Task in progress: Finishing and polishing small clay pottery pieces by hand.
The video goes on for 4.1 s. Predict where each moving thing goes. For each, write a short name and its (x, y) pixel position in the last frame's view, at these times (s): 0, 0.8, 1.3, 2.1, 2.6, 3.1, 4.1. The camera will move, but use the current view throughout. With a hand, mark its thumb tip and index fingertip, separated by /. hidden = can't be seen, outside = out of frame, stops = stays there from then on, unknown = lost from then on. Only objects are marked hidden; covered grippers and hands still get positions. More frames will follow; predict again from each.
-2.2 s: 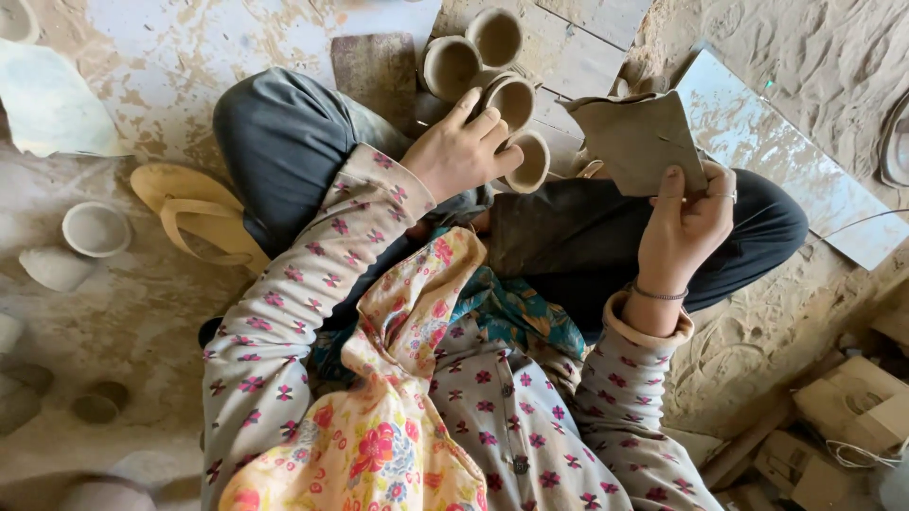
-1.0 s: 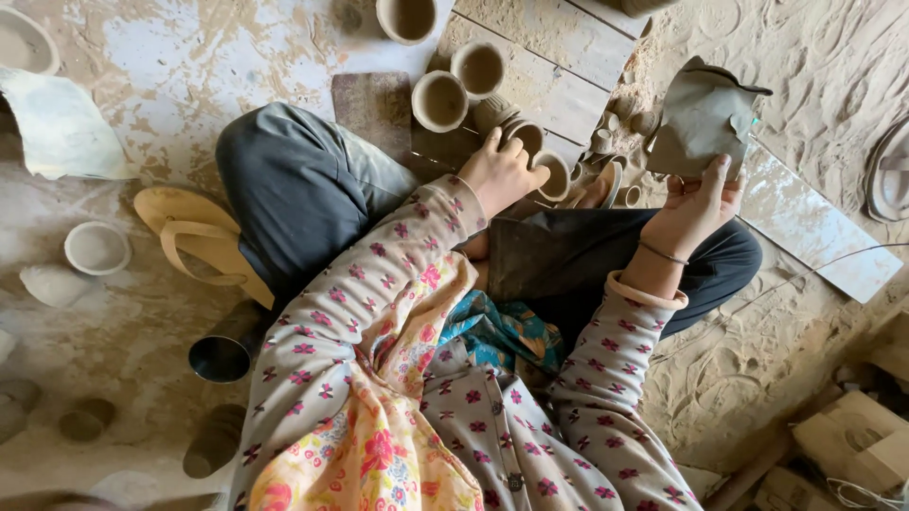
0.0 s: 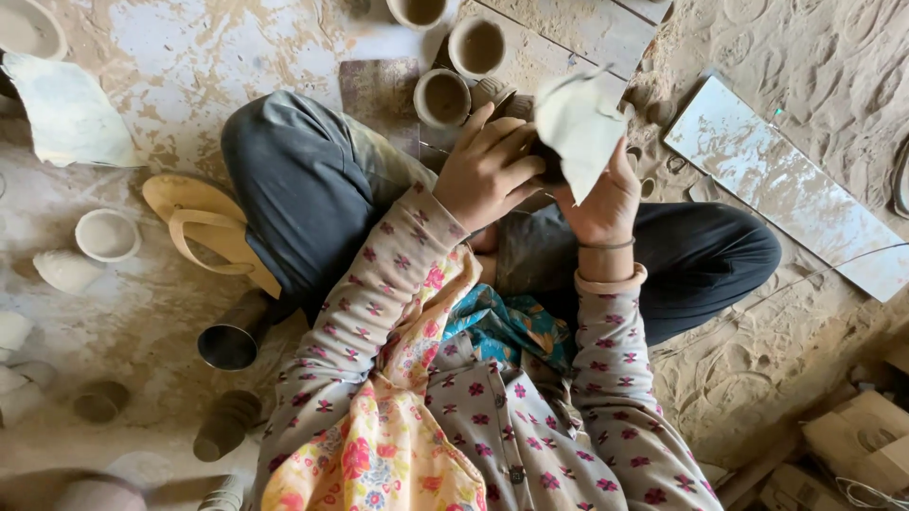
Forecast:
grey-green sandpaper sheet: (579, 128) (401, 65) (387, 60) (430, 70) (424, 110) (425, 141) (425, 141)
pale worn sandpaper sheet: (68, 114) (68, 114) (68, 114) (68, 114) (68, 114) (67, 128) (559, 155)
small clay cup: (548, 160) (549, 151) (552, 123) (554, 127) (561, 121) (553, 139) hidden
left hand: (539, 186)/(537, 161) (380, 72)/(394, 63) (374, 67)/(378, 46) (424, 103)/(402, 56) (433, 154)/(417, 150) (64, 120)/(11, 134) (557, 234)/(578, 172)
right hand: (630, 138)/(600, 110) (606, 131)/(543, 113) (585, 126)/(535, 128) (591, 113)/(527, 127) (599, 112)/(536, 123) (599, 128)/(531, 127) (563, 174)/(537, 154)

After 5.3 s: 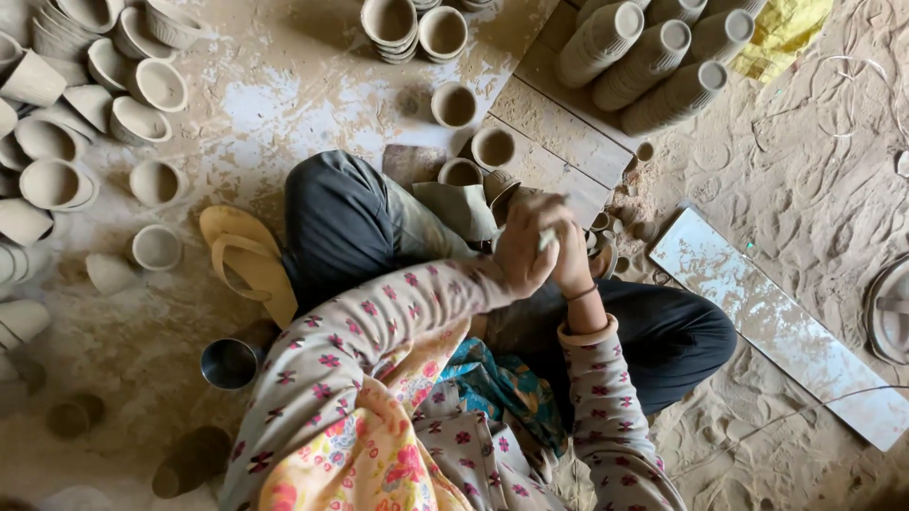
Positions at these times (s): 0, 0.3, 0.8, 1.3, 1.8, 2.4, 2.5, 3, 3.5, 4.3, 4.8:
pale worn sandpaper sheet: (547, 234) (585, 222) (552, 222) (542, 223) (575, 235) (582, 233) (547, 228) (576, 249) (556, 226) (574, 214) (536, 218)
left hand: (565, 264)/(576, 233) (570, 247)/(589, 215) (563, 233)/(560, 198) (556, 236)/(563, 210) (555, 285)/(583, 265) (562, 286)/(591, 267) (564, 256)/(576, 228) (543, 291)/(584, 277) (555, 223)/(565, 190) (561, 228)/(570, 194) (546, 234)/(555, 210)
right hand: (536, 246)/(536, 232) (564, 235)/(559, 212) (556, 233)/(556, 218) (563, 230)/(546, 218) (538, 242)/(540, 220) (556, 239)/(560, 223) (558, 235)/(558, 222) (572, 220)/(568, 222) (567, 226)/(551, 213) (558, 229)/(552, 219) (558, 230)/(547, 228)

